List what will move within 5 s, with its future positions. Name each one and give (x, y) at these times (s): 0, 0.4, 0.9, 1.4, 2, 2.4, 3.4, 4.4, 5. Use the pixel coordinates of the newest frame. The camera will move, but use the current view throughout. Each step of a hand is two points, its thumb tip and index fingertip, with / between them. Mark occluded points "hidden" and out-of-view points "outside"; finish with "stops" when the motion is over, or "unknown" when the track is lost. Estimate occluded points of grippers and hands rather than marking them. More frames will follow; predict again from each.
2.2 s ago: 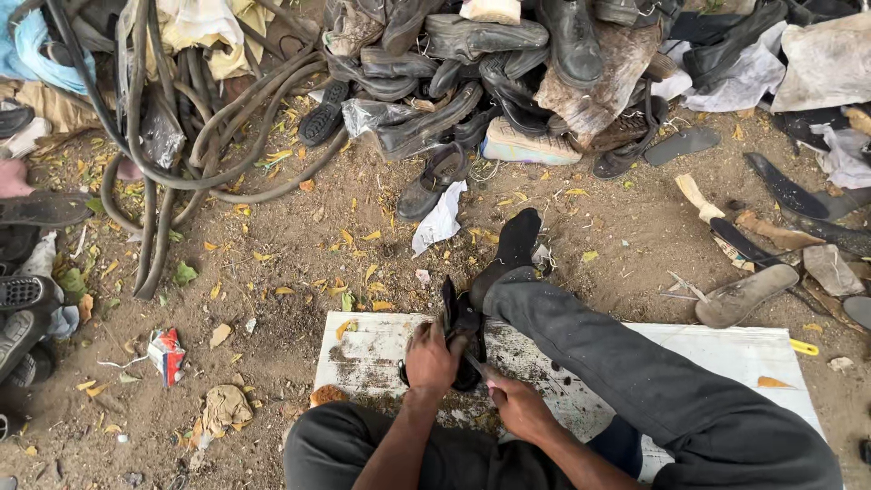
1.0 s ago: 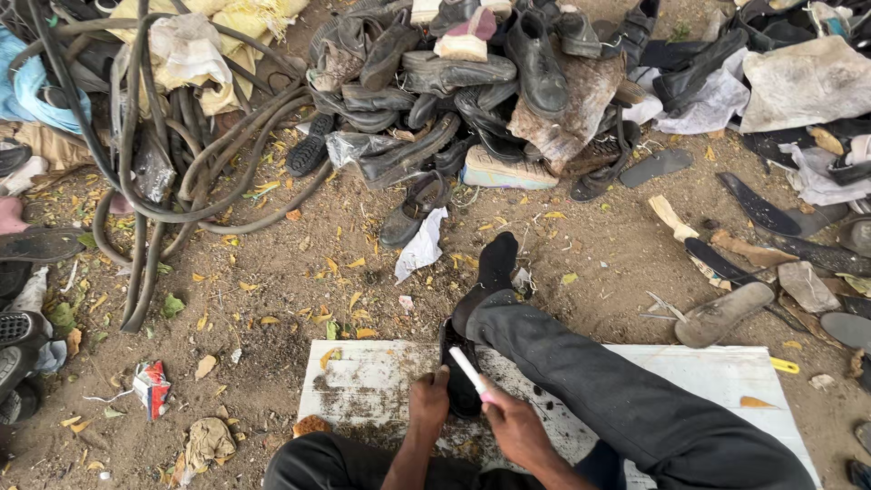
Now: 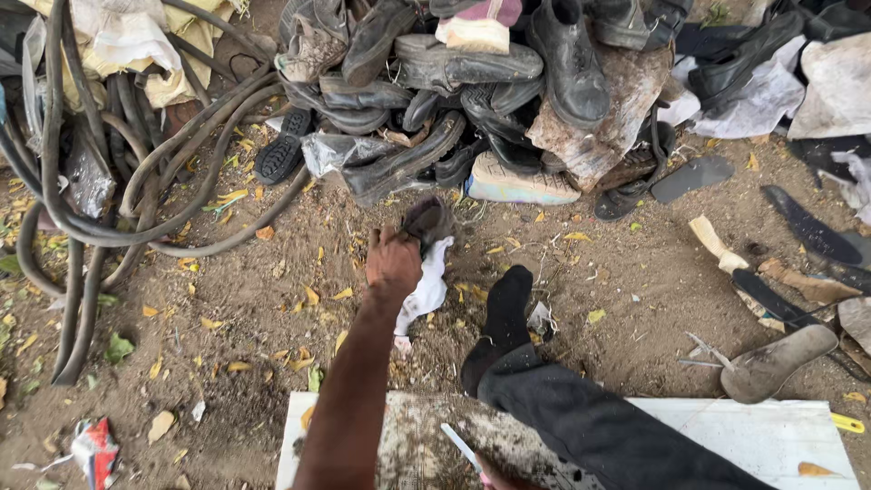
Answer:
knife with pink handle: (465, 452) (487, 436) (484, 452) (469, 460) (462, 434) (467, 431) (454, 469) outside (487, 487)
dark buckled shoe (upper): (419, 225) (397, 409) (418, 408) (424, 415) (420, 421) (434, 409) (438, 404) (434, 415) (452, 405)
left hand: (412, 248)/(407, 260) (425, 392)/(408, 378) (423, 433)/(418, 414) (449, 427)/(449, 426) (435, 444)/(434, 433) (442, 437)/(434, 434) (432, 425)/(434, 428) (425, 453)/(420, 430) (478, 439)/(468, 443)
right hand: (487, 456)/(479, 421) (493, 459)/(490, 427) outside/(496, 447) outside/(490, 462) (484, 468)/(465, 422) (496, 478)/(481, 437) (460, 484)/(455, 461) outside outside

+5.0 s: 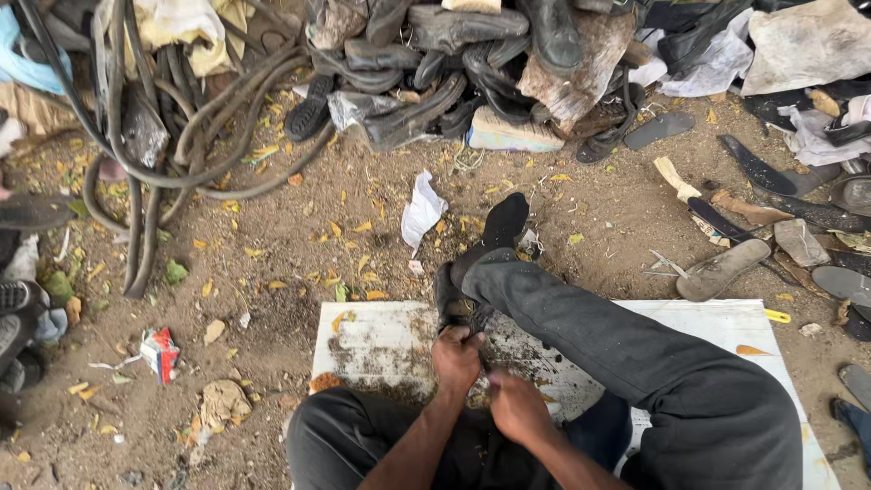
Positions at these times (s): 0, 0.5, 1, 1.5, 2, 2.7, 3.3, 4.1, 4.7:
knife with pink handle: (486, 372) (491, 399) (495, 390) (499, 381) (479, 311) (471, 353) (473, 307) (471, 344) (471, 365)
dark buckled shoe (upper): (457, 305) (460, 309) (474, 307) (482, 316) (440, 324) (430, 319) (442, 305) (437, 304) (443, 297)
left hand: (478, 333)/(470, 337) (477, 323)/(469, 328) (487, 313)/(477, 319) (485, 354)/(489, 345) (471, 307)/(473, 306) (454, 307)/(453, 303) (468, 308)/(460, 305) (453, 301)/(451, 307) (454, 340)/(439, 320)
right hand: (499, 391)/(497, 390) (489, 401)/(488, 395) (488, 390)/(486, 381) (500, 388)/(498, 381) (494, 338)/(487, 326) (479, 386)/(477, 371) (487, 333)/(477, 319) (473, 353)/(466, 340) (480, 382)/(476, 382)

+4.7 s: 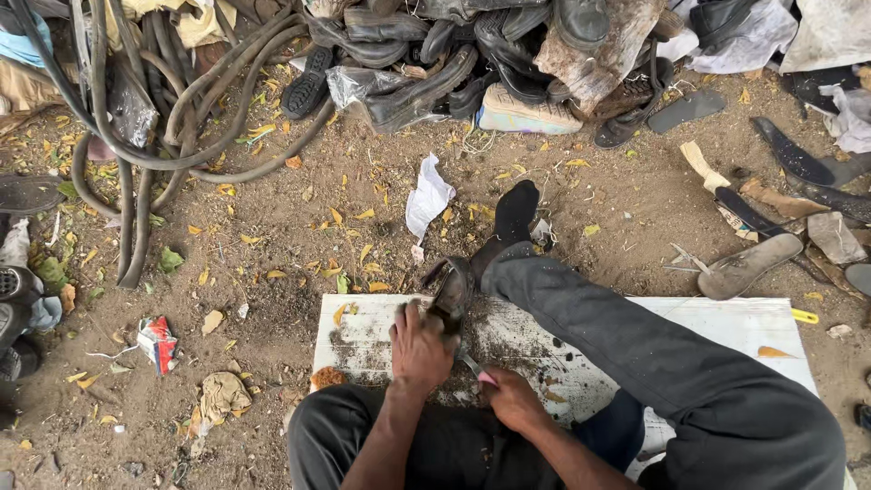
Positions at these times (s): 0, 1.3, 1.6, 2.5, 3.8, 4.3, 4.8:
knife with pink handle: (475, 369) (492, 387) (483, 391) (477, 363) (483, 355) (469, 352) (501, 333)
dark buckled shoe (upper): (446, 299) (469, 308) (466, 315) (429, 316) (416, 306) (551, 212) hidden
worn brown shoe sole: hidden hidden hidden (475, 323) (462, 308) (471, 307) (473, 323)
left hand: (458, 345)/(442, 324) (474, 329)/(472, 328) (460, 328)/(465, 334) (436, 345)/(421, 338) (445, 337)/(445, 340) (620, 285)/(600, 228) (464, 326)/(457, 339)
right hand: (485, 387)/(480, 386) (487, 406)/(482, 406) (477, 404)/(478, 395) (502, 386)/(477, 346) (499, 381)/(493, 358) (498, 387)/(488, 369) (512, 364)/(509, 331)

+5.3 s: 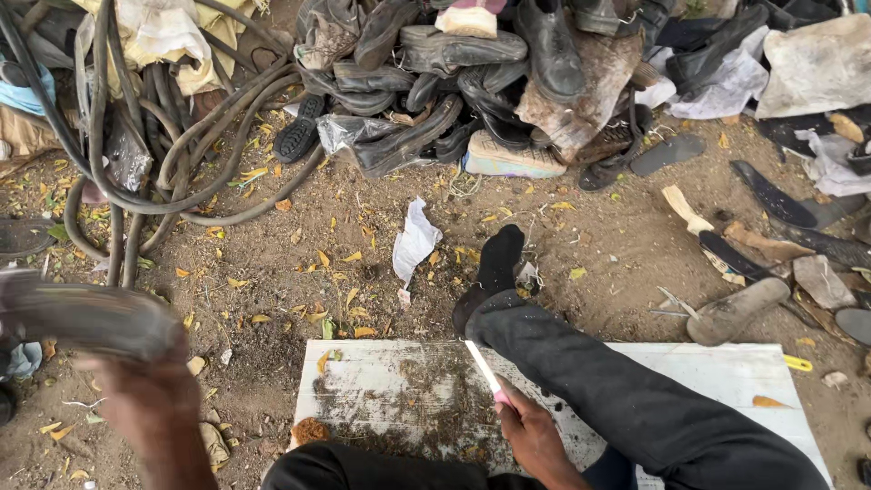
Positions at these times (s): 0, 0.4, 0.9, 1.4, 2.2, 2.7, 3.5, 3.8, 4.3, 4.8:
knife with pink handle: (487, 373) (488, 389) (501, 389) (515, 389) (443, 394) (435, 386) (427, 394) (433, 421) (449, 444) (468, 469)
dusty black loafer (upper): (408, 137) (408, 137) (415, 164) (420, 345) (420, 349) (417, 341) (421, 353) (422, 350) (439, 364) (460, 368)
clear plastic bag: (348, 132) (348, 132) (354, 151) (374, 165) stops
left hand: (154, 366)/(166, 341) (413, 221)/(401, 206) (404, 222)/(383, 202) (407, 391)/(404, 382) (403, 398)/(410, 392) (407, 391)/(407, 389) (409, 390)/(406, 381) (417, 397)/(413, 391) (445, 410)/(446, 407) (469, 418)/(463, 409)
right hand: (499, 410)/(498, 380) (497, 409)/(494, 379) (506, 403)/(503, 378) (511, 403)/(517, 377) (451, 413)/(444, 384) (452, 417)/(445, 387) (435, 413)/(430, 415) (434, 426)/(431, 428) (462, 469)/(456, 464) (470, 480)/(471, 463)

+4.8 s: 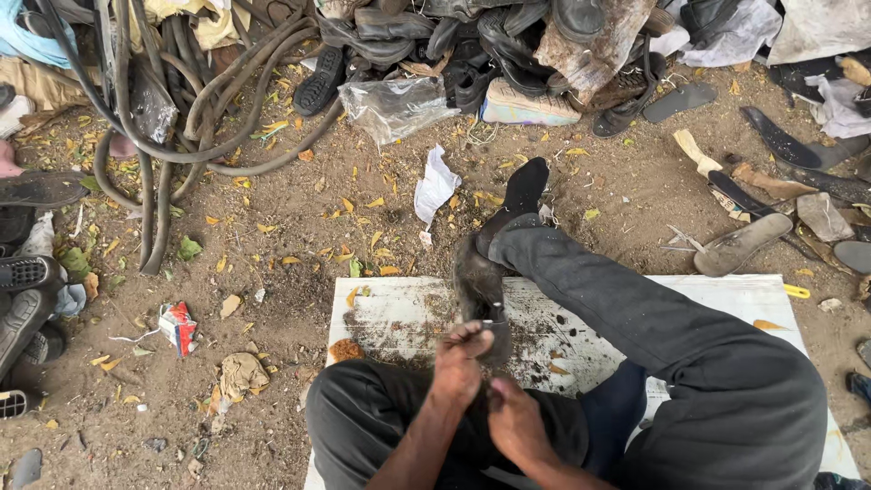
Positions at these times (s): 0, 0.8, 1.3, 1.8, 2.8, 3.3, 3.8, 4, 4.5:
knife with pink handle: (490, 382) (502, 378) (518, 340) (491, 302) (479, 319) (482, 334) (485, 302) (494, 320) (476, 341)
dusty black loafer (upper): (480, 293) (491, 299) (436, 326) (421, 319) (425, 320) (430, 322) (451, 307) (450, 311) (442, 321)
left hand: (490, 336)/(485, 328) (512, 349)/(518, 337) (490, 326)/(490, 318) (469, 285)/(464, 283) (464, 283)/(459, 289) (466, 275)/(466, 278) (471, 281)/(464, 290) (472, 288)/(462, 296) (446, 287)/(439, 285)
right hand: (493, 391)/(492, 378) (500, 385)/(495, 381) (521, 349)/(513, 349) (496, 317)/(498, 307) (483, 333)/(484, 337) (485, 340)/(480, 334) (494, 321)/(488, 316) (495, 327)/(495, 316) (484, 360)/(486, 363)

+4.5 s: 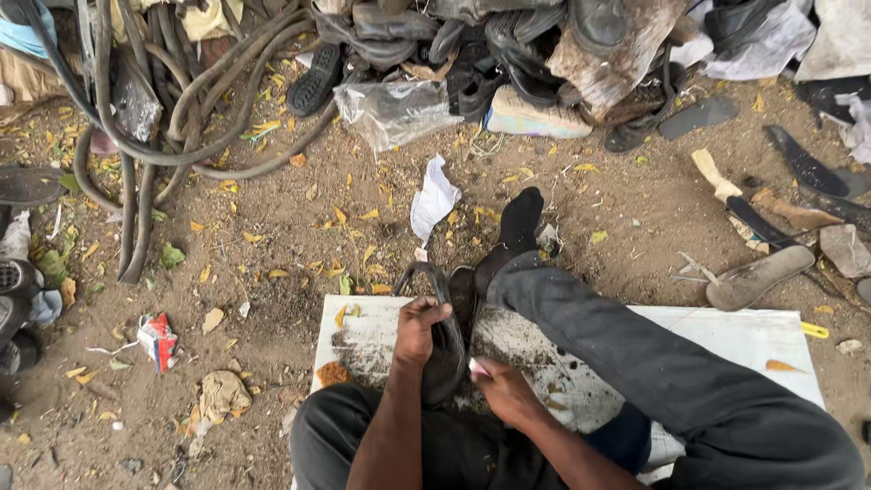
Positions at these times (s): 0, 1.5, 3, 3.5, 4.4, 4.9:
knife with pink handle: (474, 363) (507, 435) (477, 336) (476, 339) (485, 373) (484, 386)
dusty black loafer (upper): (438, 340) (471, 337) (441, 360) (438, 350) (426, 348) (418, 366)
dark sole with pale rim: (463, 306) (490, 344) (473, 340) (475, 323) (476, 331) (481, 332)
left hand: (444, 304)/(437, 302) (469, 325)/(446, 305) (439, 324)/(426, 301) (447, 322)/(439, 319) (441, 326)/(435, 315) (430, 353)/(422, 338)
right hand: (481, 385)/(483, 387) (508, 453)/(509, 450) (480, 349)/(477, 327) (482, 355)/(478, 329) (497, 397)/(487, 373) (492, 421)/(477, 394)

